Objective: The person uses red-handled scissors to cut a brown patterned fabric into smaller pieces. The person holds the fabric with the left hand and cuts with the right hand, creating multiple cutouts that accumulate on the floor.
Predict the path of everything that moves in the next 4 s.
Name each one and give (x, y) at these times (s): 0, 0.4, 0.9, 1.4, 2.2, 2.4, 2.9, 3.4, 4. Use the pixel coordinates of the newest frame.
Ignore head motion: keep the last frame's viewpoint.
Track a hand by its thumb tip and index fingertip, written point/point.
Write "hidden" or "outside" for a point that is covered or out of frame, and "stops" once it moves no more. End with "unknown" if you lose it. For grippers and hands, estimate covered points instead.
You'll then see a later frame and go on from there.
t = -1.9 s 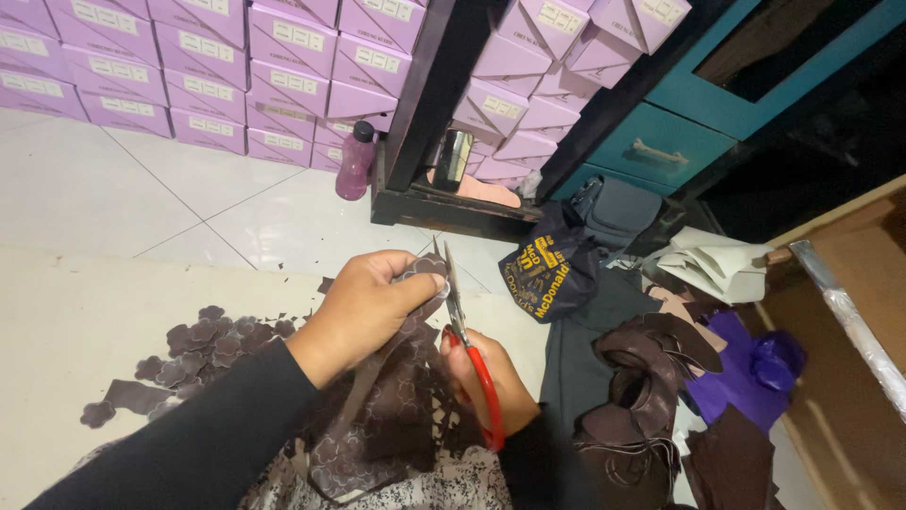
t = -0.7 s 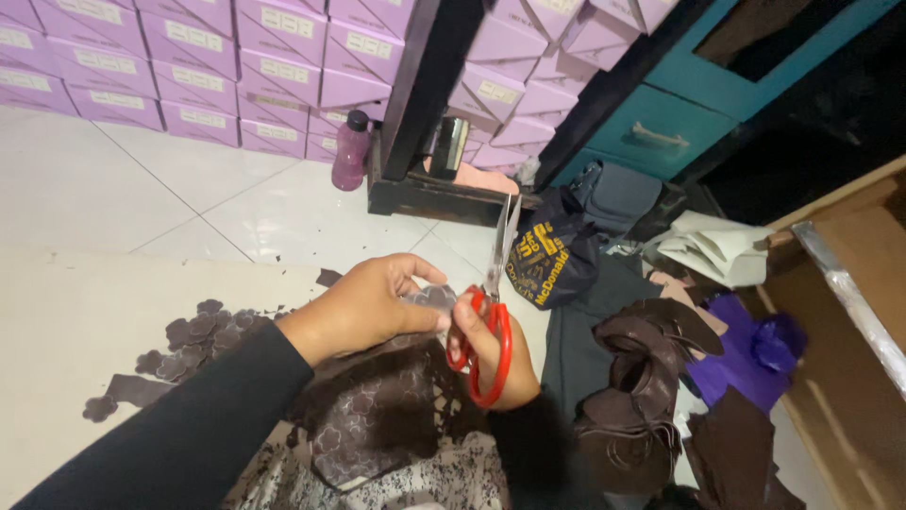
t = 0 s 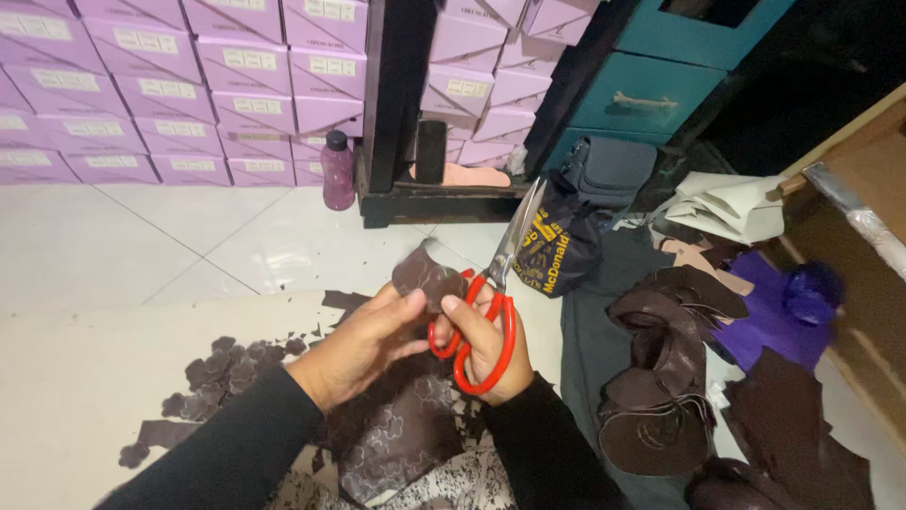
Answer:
red-handled scissors: (494, 282) (449, 294) (424, 305) (423, 303) (421, 307) (418, 310) (418, 309) (422, 313) (423, 320)
small brown flower-patterned fabric strip: (426, 276) (348, 263) (333, 263) (335, 262) (327, 263) (326, 263) (326, 264) (319, 256) (330, 252)
left hand: (427, 286)/(446, 301) (396, 267)/(400, 257) (392, 262)/(395, 258) (394, 261)/(398, 261) (396, 262)/(395, 264) (392, 262)/(392, 269) (390, 262)/(387, 260) (385, 263)/(386, 263) (388, 274)/(387, 267)
right hand: (452, 303)/(440, 296) (430, 307)/(422, 323) (408, 317)/(404, 335) (406, 320)/(398, 331) (404, 324)/(408, 340) (406, 325)/(399, 341) (404, 325)/(408, 348) (411, 328)/(423, 355) (410, 344)/(422, 356)

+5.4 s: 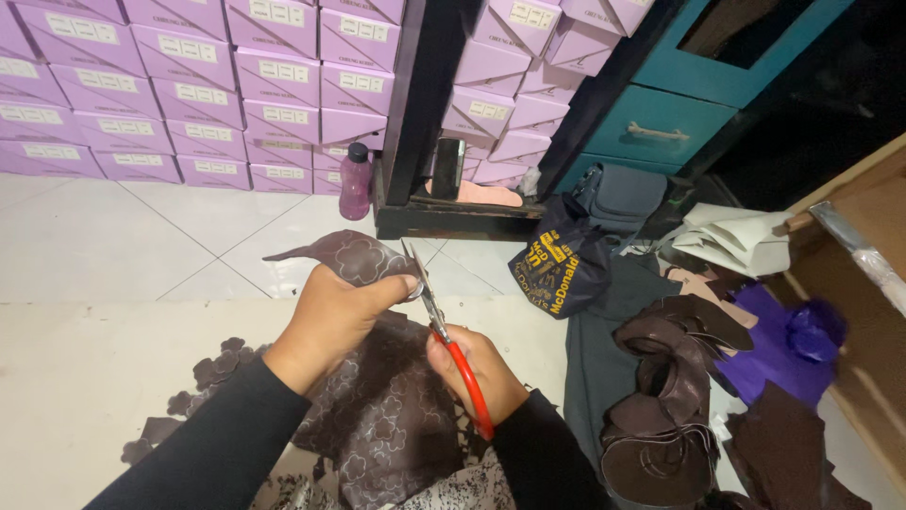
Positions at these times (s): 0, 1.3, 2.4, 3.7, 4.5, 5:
small brown flower-patterned fabric strip: (357, 258) (359, 261) (363, 256) (395, 241) (414, 243) (423, 246)
left hand: (408, 282)/(411, 276) (412, 271)/(412, 269) (407, 272)/(408, 271) (404, 259)/(405, 243) (423, 273)/(425, 248) (430, 271)/(431, 251)
right hand: (432, 346)/(432, 365) (431, 330)/(430, 358) (433, 329)/(442, 367) (429, 335)/(433, 368) (435, 333)/(428, 355) (445, 330)/(434, 351)

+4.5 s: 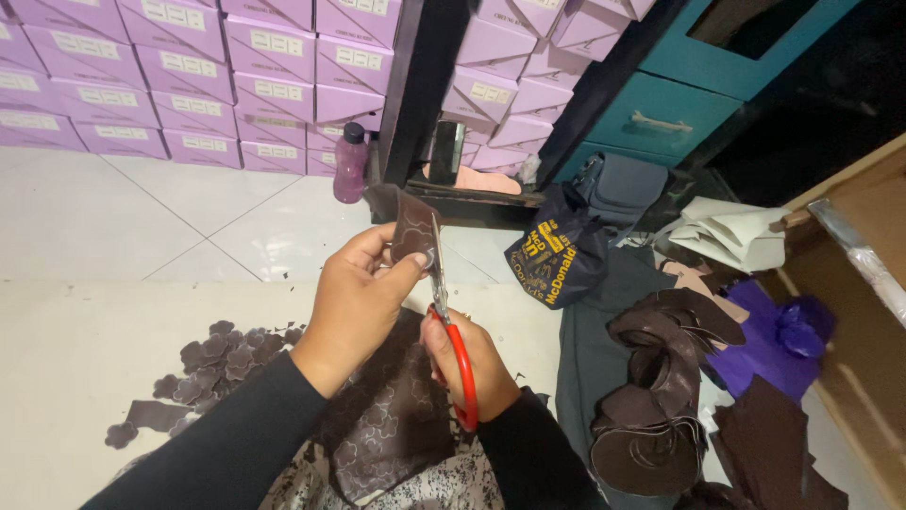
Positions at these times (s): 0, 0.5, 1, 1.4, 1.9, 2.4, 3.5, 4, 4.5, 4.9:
small brown flower-patterned fabric strip: (412, 229) (421, 232) (409, 235) (402, 237) (404, 246) (414, 234) (412, 223) (406, 230) (411, 246) (405, 257)
left hand: (420, 261)/(423, 235) (428, 259)/(429, 237) (409, 260)/(405, 237) (401, 262)/(399, 241) (402, 263)/(402, 256) (413, 269)/(417, 261) (413, 261)/(416, 240) (410, 260)/(410, 227) (422, 272)/(423, 252) (433, 284)/(432, 272)
right hand: (431, 322)/(423, 344) (441, 319)/(430, 341) (430, 328)/(432, 351) (426, 330)/(430, 354) (424, 337)/(428, 353) (433, 331)/(434, 352) (439, 342)/(435, 352) (448, 335)/(432, 354) (439, 343)/(435, 352) (441, 343)/(442, 349)

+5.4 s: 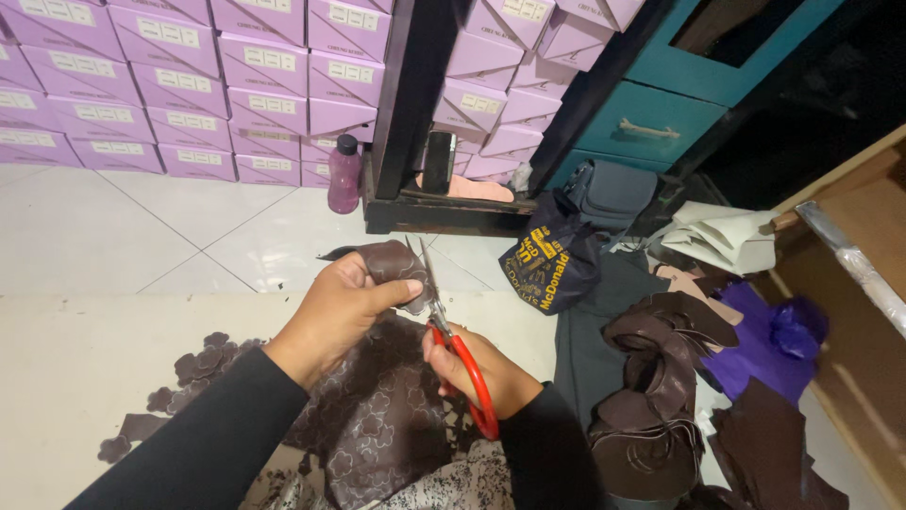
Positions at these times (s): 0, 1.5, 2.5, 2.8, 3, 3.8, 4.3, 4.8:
small brown flower-patterned fabric strip: (392, 264) (379, 246) (393, 245) (395, 246) (396, 246) (394, 242) (408, 251) (404, 250)
left hand: (411, 287)/(413, 266) (388, 259)/(387, 250) (397, 276)/(393, 223) (398, 279)/(396, 222) (400, 277)/(397, 220) (393, 275)/(394, 216) (403, 268)/(408, 274) (402, 265)/(409, 265)
right hand: (432, 348)/(425, 360) (425, 325)/(424, 362) (423, 337)/(421, 364) (417, 343)/(422, 362) (415, 344)/(421, 362) (416, 333)/(426, 368) (414, 333)/(415, 356) (421, 328)/(423, 360)

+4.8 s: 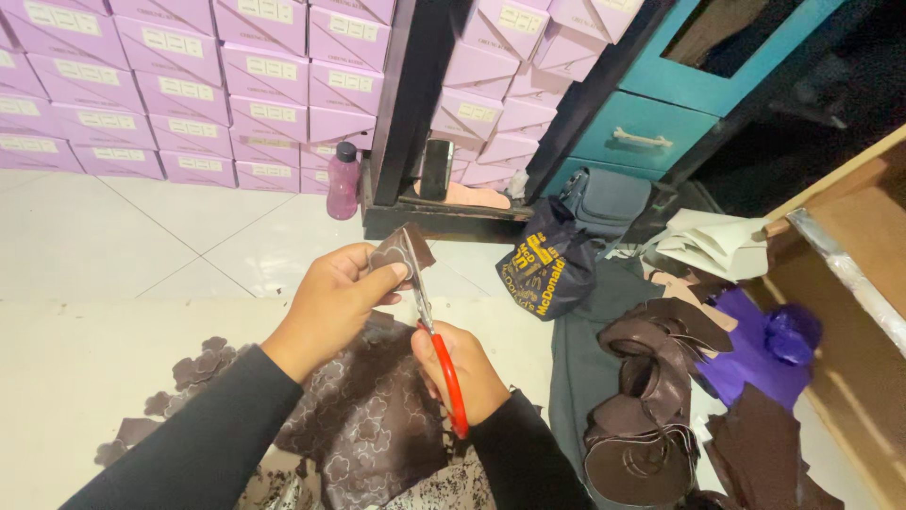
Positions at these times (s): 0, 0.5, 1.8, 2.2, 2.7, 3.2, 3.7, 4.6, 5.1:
small brown flower-patterned fabric strip: (402, 254) (401, 253) (408, 264) (406, 263) (402, 278) (417, 267) (418, 271) (402, 268) (423, 280)
left hand: (399, 269)/(407, 269) (400, 272)/(408, 270) (399, 271)/(411, 281) (399, 269)/(415, 275) (397, 281)/(410, 289) (390, 265)/(405, 274) (395, 269)/(403, 282) (403, 276)/(420, 276) (407, 278)/(415, 292)

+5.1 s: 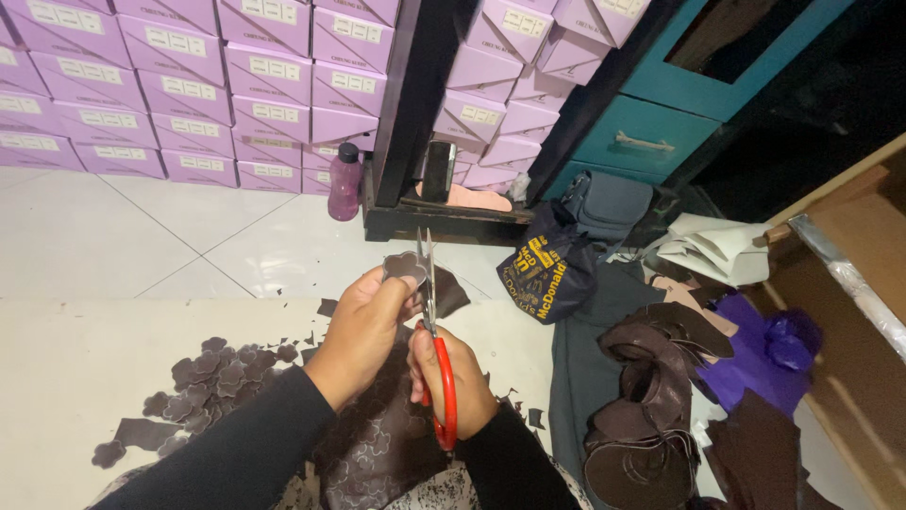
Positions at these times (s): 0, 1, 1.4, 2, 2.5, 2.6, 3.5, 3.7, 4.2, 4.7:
small brown flower-patterned fabric strip: (425, 283) (436, 289) (429, 297) (408, 279) (422, 293) (421, 294) (406, 288) (406, 290) (408, 284) (436, 296)
left hand: (409, 281)/(416, 295) (397, 281)/(412, 280) (399, 286)/(412, 295) (410, 278)/(424, 276) (399, 284)/(415, 288) (396, 282)/(408, 288) (404, 278)/(410, 287) (414, 280)/(417, 282) stops
right hand: (422, 330)/(411, 360) (417, 340)/(419, 369) (424, 349)/(419, 371) (427, 336)/(423, 365) (422, 344)/(420, 372) (420, 344)/(419, 373) (427, 341)/(423, 366) (432, 342)/(423, 365) (434, 333)/(426, 364) (425, 337)/(427, 369)

